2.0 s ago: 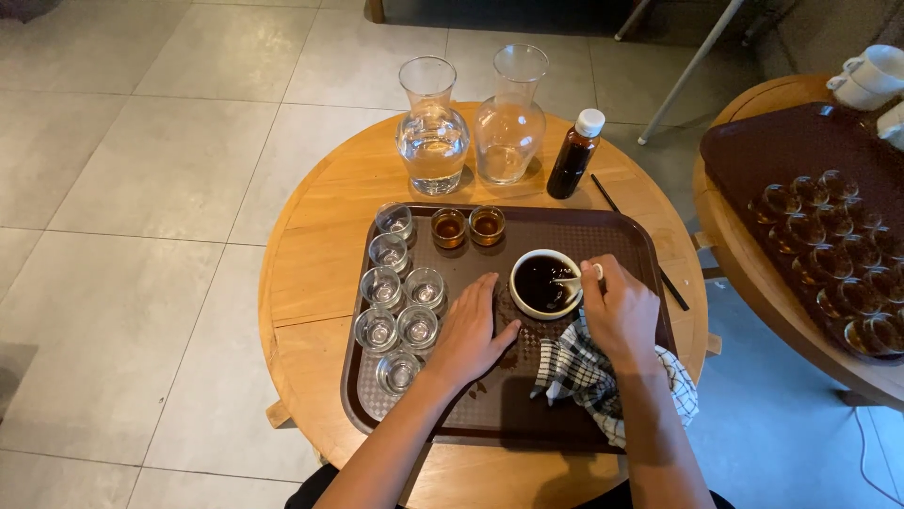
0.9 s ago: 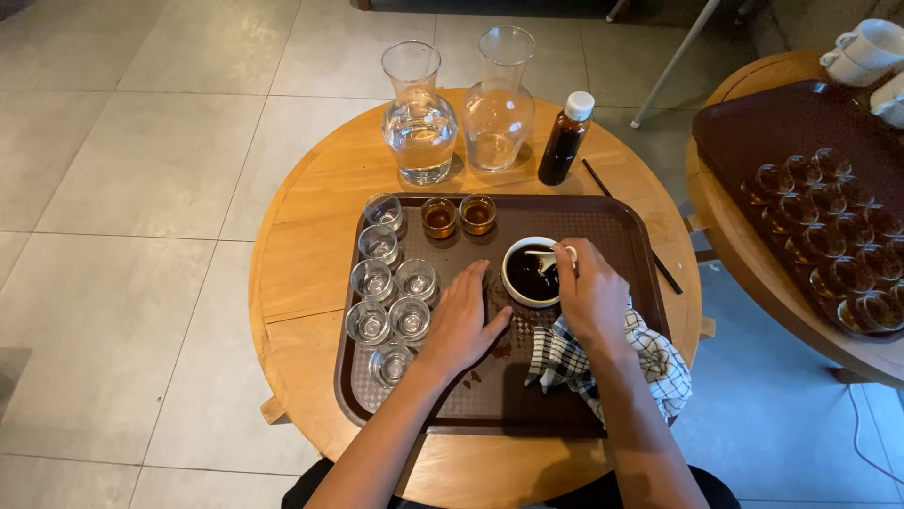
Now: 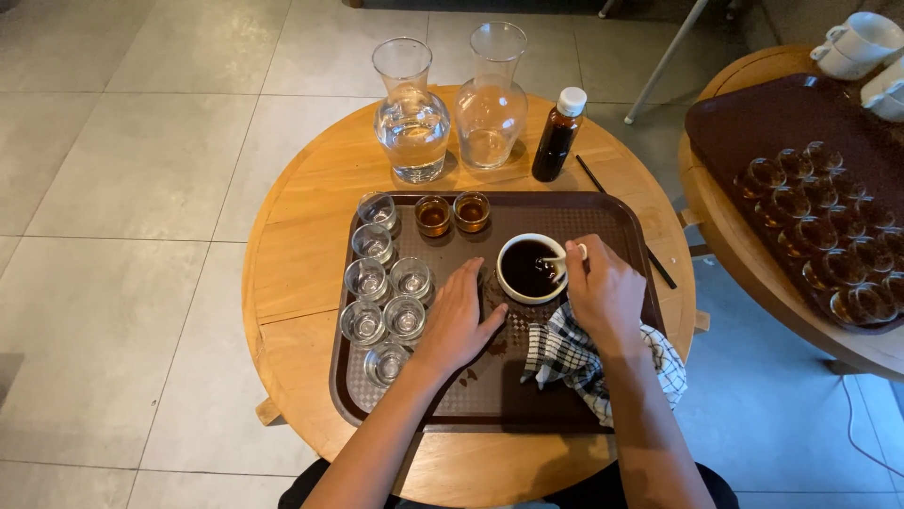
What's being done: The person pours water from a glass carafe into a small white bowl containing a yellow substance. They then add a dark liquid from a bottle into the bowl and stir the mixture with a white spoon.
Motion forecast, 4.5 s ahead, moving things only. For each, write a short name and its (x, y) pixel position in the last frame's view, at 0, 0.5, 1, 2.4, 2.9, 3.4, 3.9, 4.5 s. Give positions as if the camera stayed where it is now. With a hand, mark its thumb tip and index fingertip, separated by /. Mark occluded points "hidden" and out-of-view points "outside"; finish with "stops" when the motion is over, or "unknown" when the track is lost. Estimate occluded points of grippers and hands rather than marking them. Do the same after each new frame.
white ceramic spoon: (562, 263) (547, 254) (541, 268) (553, 264) (560, 250) (561, 261) (548, 261) (557, 251)
right hand: (568, 247)/(573, 257) (552, 244)/(557, 248) (545, 253)/(549, 260) (578, 242)/(572, 255) (588, 239)/(580, 243) (571, 245)/(575, 253) (579, 243)/(567, 257) (586, 237)/(579, 247)

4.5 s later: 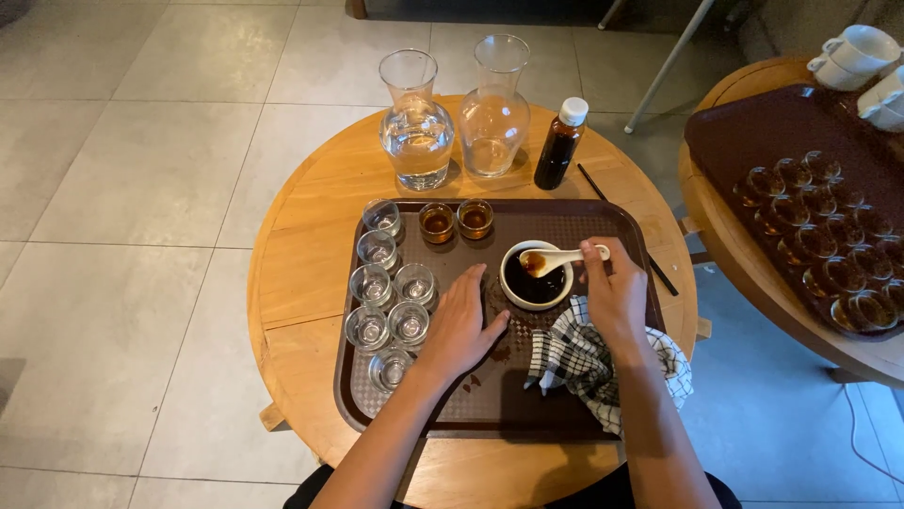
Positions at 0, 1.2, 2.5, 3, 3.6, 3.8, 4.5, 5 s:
white ceramic spoon: (559, 257) (566, 263) (551, 276) (555, 262) (563, 261) (552, 264) (550, 264) (563, 264)
left hand: (506, 315)/(485, 266) (506, 316)/(485, 267) (509, 315)/(499, 281) stops
right hand: (589, 244)/(581, 254) (577, 249)/(575, 258) (555, 257)/(558, 269) (566, 248)/(565, 255) (573, 247)/(575, 255) (559, 251)/(561, 258) (554, 252)/(557, 257) (570, 248)/(574, 257)

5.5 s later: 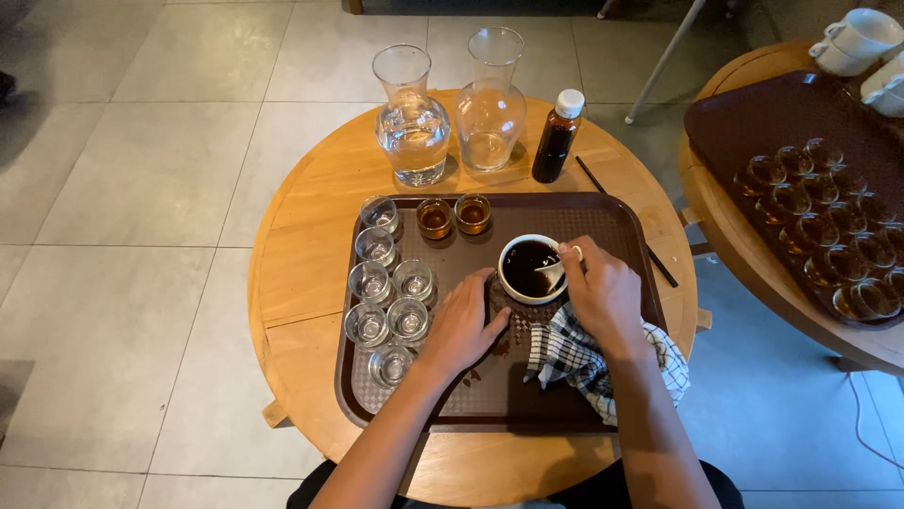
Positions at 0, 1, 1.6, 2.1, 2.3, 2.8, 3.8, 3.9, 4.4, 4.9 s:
white ceramic spoon: (557, 269) (557, 254) (563, 259) (544, 270) (558, 266) (573, 252) (569, 260) (570, 260) (579, 250) (576, 248)
right hand: (563, 248)/(567, 260) (562, 240)/(564, 248) (569, 243)/(572, 252) (551, 252)/(549, 262) (570, 249)/(570, 265) (599, 239)/(590, 246) (599, 240)/(587, 254) (600, 240)/(587, 253) (625, 228)/(608, 241) (598, 241)/(594, 243)

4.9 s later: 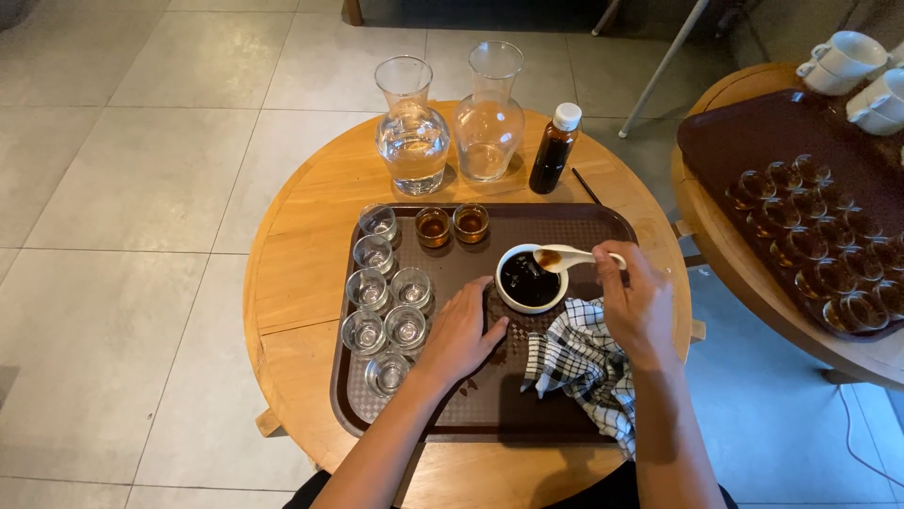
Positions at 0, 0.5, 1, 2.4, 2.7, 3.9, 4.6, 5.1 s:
white ceramic spoon: (573, 257) (565, 270) (581, 262) (558, 268) (539, 277) (556, 263) (545, 266) (556, 281)
left hand: (505, 320)/(491, 279) (504, 320)/(492, 278) (505, 321)/(492, 280) (504, 319)/(491, 278) (504, 320)/(492, 279) (514, 330)/(492, 274) stops
right hand: (595, 251)/(591, 253) (588, 252)/(578, 265) (628, 245)/(613, 253) (559, 263)/(564, 268) (546, 266)/(547, 271) (567, 252)/(568, 261) (554, 253)/(554, 264) (564, 262)/(568, 275)

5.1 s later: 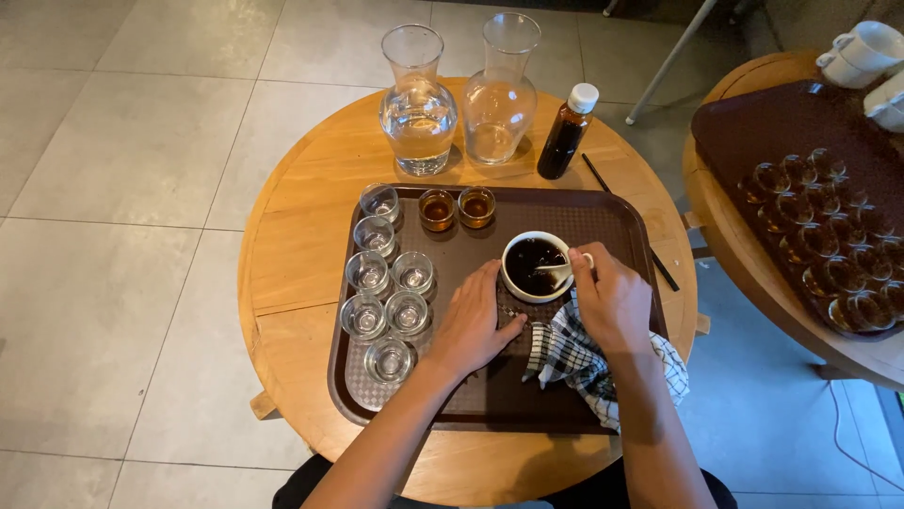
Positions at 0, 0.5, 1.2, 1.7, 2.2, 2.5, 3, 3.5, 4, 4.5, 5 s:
white ceramic spoon: (564, 270) (555, 252) (547, 261) (543, 269) (567, 256) (563, 251) (574, 250) (576, 258) (569, 262) (570, 260) (582, 256)
right hand: (573, 252)/(576, 264) (563, 244)/(566, 249) (568, 244)/(560, 257) (550, 261)/(547, 264) (574, 247)/(577, 253) (579, 242)/(576, 247) (599, 254)/(594, 254) (601, 260)/(597, 262) (590, 260)/(586, 265) (590, 259)/(589, 262) (604, 255)/(603, 258)

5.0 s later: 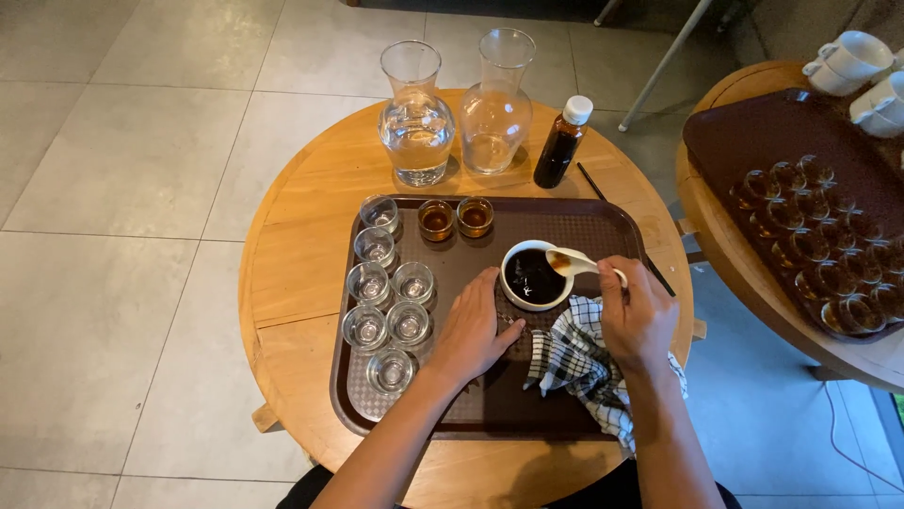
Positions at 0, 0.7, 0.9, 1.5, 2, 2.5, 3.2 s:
white ceramic spoon: (581, 264) (576, 265) (562, 270) (560, 269) (572, 268) (570, 273) (568, 264)
left hand: (521, 325)/(498, 271) (523, 324)/(498, 271) (522, 322)/(499, 270) (524, 324)/(495, 266) (540, 322)/(487, 257) (559, 320)/(509, 243) (560, 314)/(516, 246)
right hand: (603, 263)/(601, 266) (597, 262)/(596, 265) (576, 266)/(575, 270) (574, 265)/(575, 266) (598, 249)/(590, 260) (599, 253)/(587, 266) (575, 264)/(571, 260)

